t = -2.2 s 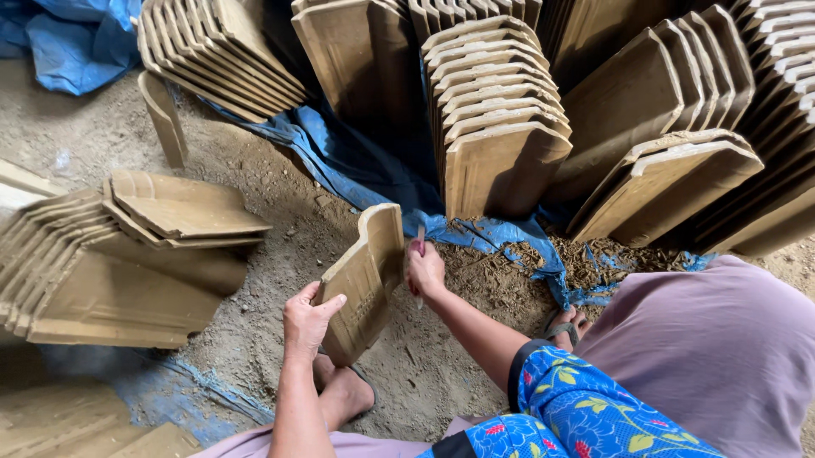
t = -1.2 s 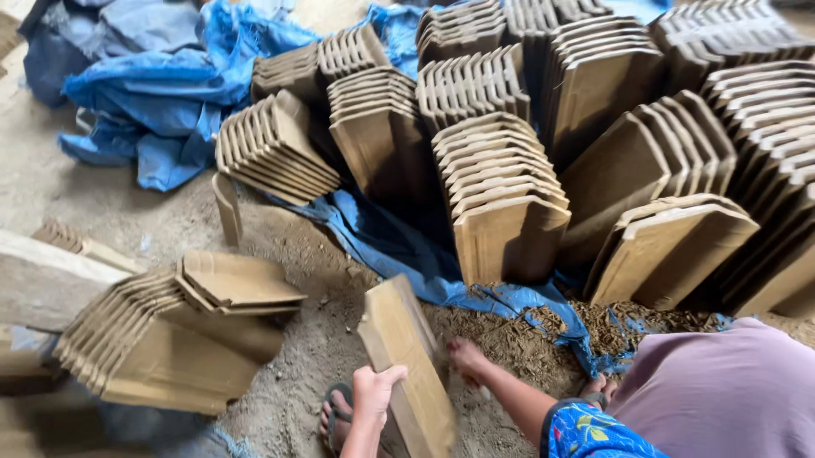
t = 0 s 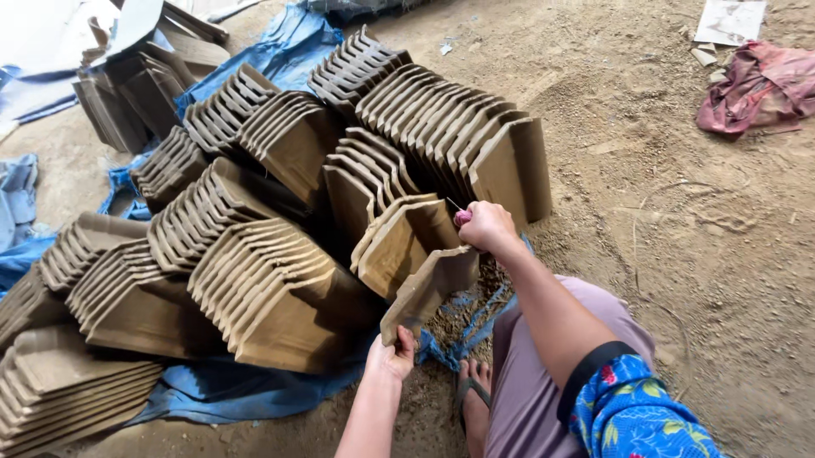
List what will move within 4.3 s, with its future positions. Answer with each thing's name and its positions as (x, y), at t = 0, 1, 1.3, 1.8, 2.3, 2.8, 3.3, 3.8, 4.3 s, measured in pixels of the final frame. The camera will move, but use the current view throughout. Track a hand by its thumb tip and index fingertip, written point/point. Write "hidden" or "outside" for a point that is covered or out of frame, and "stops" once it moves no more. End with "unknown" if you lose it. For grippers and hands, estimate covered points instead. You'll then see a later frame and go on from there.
curved clay roof tile: (430, 293) (417, 267) (416, 264) (420, 270) stops
curved clay roof tile: outside outside outside outside outside outside outside (140, 457) (229, 440)
small knife with pink handle: (461, 215) (425, 215) (421, 215) (430, 196) (305, 378) outside outside outside outside
left hand: (399, 325)/(398, 323) (400, 266)/(383, 233) (388, 263)/(374, 247) (383, 266)/(386, 228) outside outside outside outside outside
right hand: (468, 232)/(467, 229) (423, 214)/(431, 216) (420, 216)/(423, 215) (427, 204)/(425, 194) (303, 387)/(305, 376) outside outside outside outside

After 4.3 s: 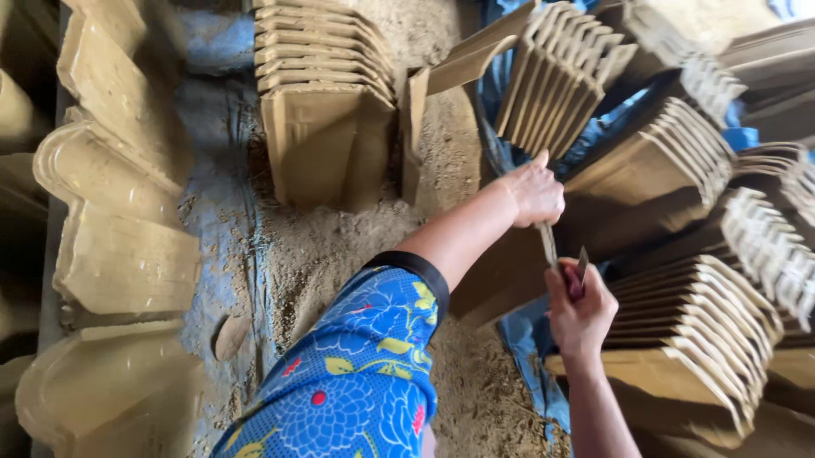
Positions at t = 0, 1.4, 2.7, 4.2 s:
curved clay roof tile: (509, 271) (489, 372) (523, 394) (541, 421)
small knife with pink handle: (576, 280) outside (611, 448) (629, 430)
left hand: (544, 202)/(538, 214) (565, 442)/(568, 398) (608, 453)/(624, 425) outside
right hand: (548, 271)/(559, 266) outside outside/(614, 456) (625, 442)/(622, 438)

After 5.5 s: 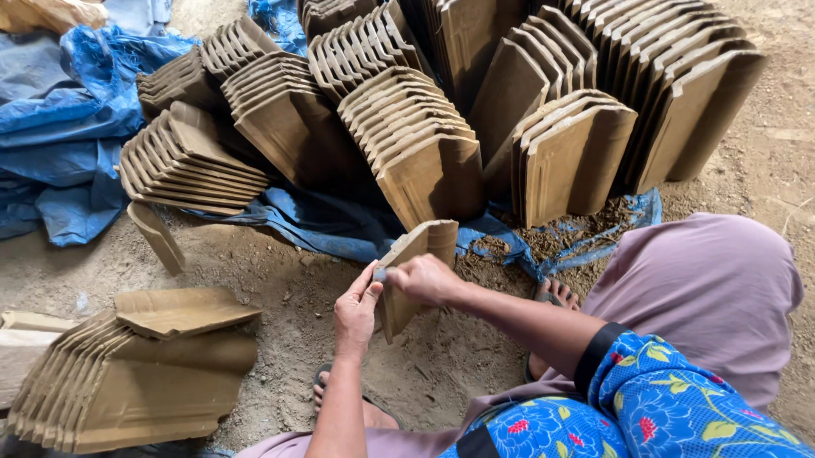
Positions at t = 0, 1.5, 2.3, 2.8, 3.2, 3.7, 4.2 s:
curved clay roof tile: (413, 274) (407, 303) (404, 306) (402, 309) (403, 307) (403, 305) (409, 289)
small knife with pink handle: (388, 276) (435, 279) (457, 263) (431, 292) (433, 288) (449, 279) (428, 277)
left hand: (380, 282)/(375, 262) (414, 282)/(397, 277) (407, 290)/(403, 280) (419, 288)/(406, 281) (419, 285)/(406, 282) (416, 302)/(400, 284) (363, 306)/(369, 292)
right hand: (386, 272)/(405, 295) (453, 289)/(444, 286) (455, 260)/(464, 272) (429, 297)/(437, 314) (433, 295)/(438, 313) (446, 284)/(450, 291) (441, 287)/(440, 287)

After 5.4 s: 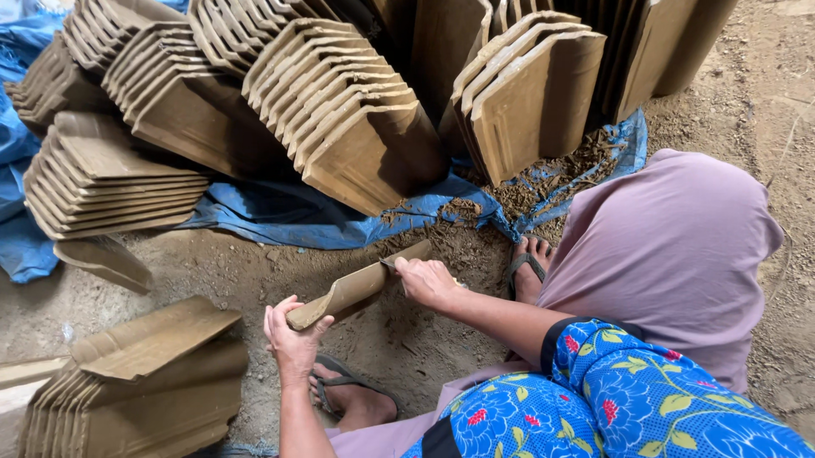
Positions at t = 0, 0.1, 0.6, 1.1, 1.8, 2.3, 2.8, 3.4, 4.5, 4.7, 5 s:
curved clay roof tile: (358, 288) (358, 291) (359, 294) (359, 305) (371, 298) (358, 309) (367, 323) (361, 297) (374, 284) stops
small knife with pink handle: (393, 266) (396, 266) (425, 253) (382, 285) (448, 263) (376, 291) (447, 270) (413, 255) (388, 259) (410, 237) (463, 222)
left hand: (330, 320)/(299, 308) (327, 321)/(296, 310) (330, 323)/(300, 311) (342, 331)/(307, 315) (351, 328)/(314, 309) (354, 328)/(315, 310) (288, 307)/(279, 296) (344, 326)/(338, 302) (347, 318)/(342, 302) stops
right hand: (411, 275)/(408, 273) (415, 274)/(410, 272) (440, 258)/(438, 262) (399, 288)/(390, 290) (453, 263)/(457, 272) (394, 295)/(390, 293) (451, 285)/(455, 282) (412, 260)/(421, 264) (410, 262)/(406, 260) (427, 239)/(425, 243) (462, 229)/(459, 231)

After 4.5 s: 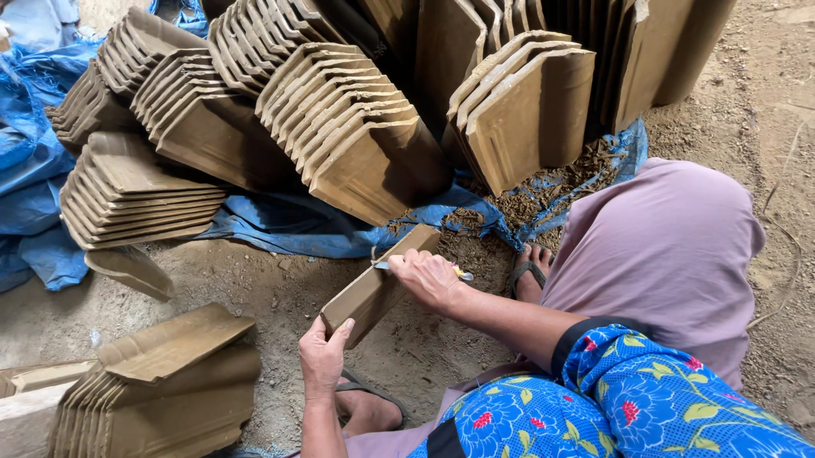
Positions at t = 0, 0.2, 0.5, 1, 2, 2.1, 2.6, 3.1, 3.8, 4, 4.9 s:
curved clay roof tile: (376, 290) (374, 291) (380, 289) (372, 292) (364, 299) (365, 295) (355, 303) (356, 308) (347, 317) (348, 318) (378, 288)
small knife with pink handle: (390, 266) (412, 244) (464, 230) (387, 265) (426, 238) (451, 232) (421, 255) (454, 260) (414, 273) (420, 281) (337, 303)
left hand: (350, 322)/(345, 307) (348, 324)/(344, 310) (348, 324)/(343, 308) (322, 308)/(343, 303) (312, 312)/(315, 306) (308, 314)/(311, 307) (288, 324)/(292, 321) (285, 330)/(289, 330) (279, 345)/(282, 351) (280, 346)/(283, 350) (356, 332)/(368, 330)
right hand: (411, 268)/(407, 267) (427, 247)/(426, 251) (462, 237)/(460, 238) (388, 264)/(391, 286) (434, 245)/(431, 245) (447, 243)/(447, 246) (435, 265)/(427, 260) (459, 264)/(457, 268) (421, 282)/(419, 276) (426, 293)/(427, 293) (358, 300)/(354, 300)

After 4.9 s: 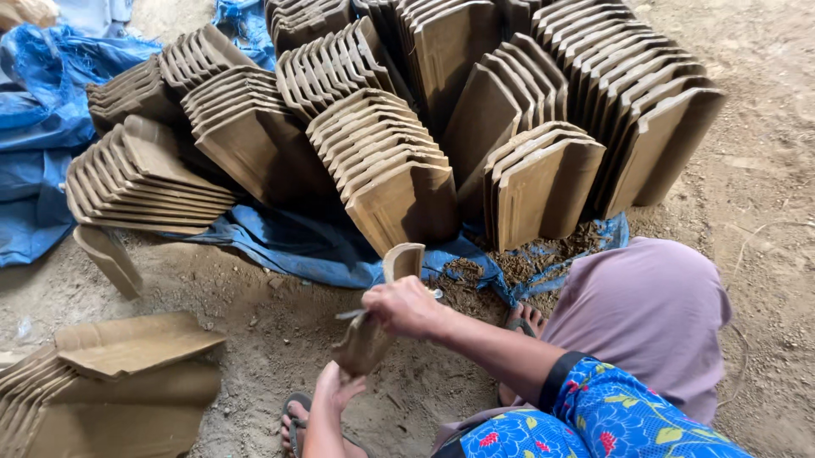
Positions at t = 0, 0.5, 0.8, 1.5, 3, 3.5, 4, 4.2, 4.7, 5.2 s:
curved clay roof tile: (377, 318) (397, 297) (404, 283) (400, 280) (418, 264) (414, 270) (415, 264) (414, 263) (407, 274) (407, 273)
small knife with pink handle: (362, 312) (394, 268) (405, 268) (397, 245) (430, 207) (422, 228) (422, 253) (409, 273) (430, 216) (406, 231)
left hand: (347, 358)/(357, 360) (383, 312)/(376, 296) (391, 301)/(383, 286) (389, 292)/(379, 279) (416, 295)/(408, 276) (395, 286)/(399, 276) (400, 281)/(403, 274) (396, 281)/(397, 276) (385, 285)/(390, 278) (388, 285)/(394, 277)
right hand: (382, 313)/(379, 311) (397, 281)/(400, 274) (426, 269)/(420, 267) (419, 247)/(414, 241) (435, 215)/(435, 222) (423, 230)/(425, 240) (423, 258)/(427, 271) (410, 277)/(422, 288) (432, 222)/(434, 231) (409, 234)/(410, 245)

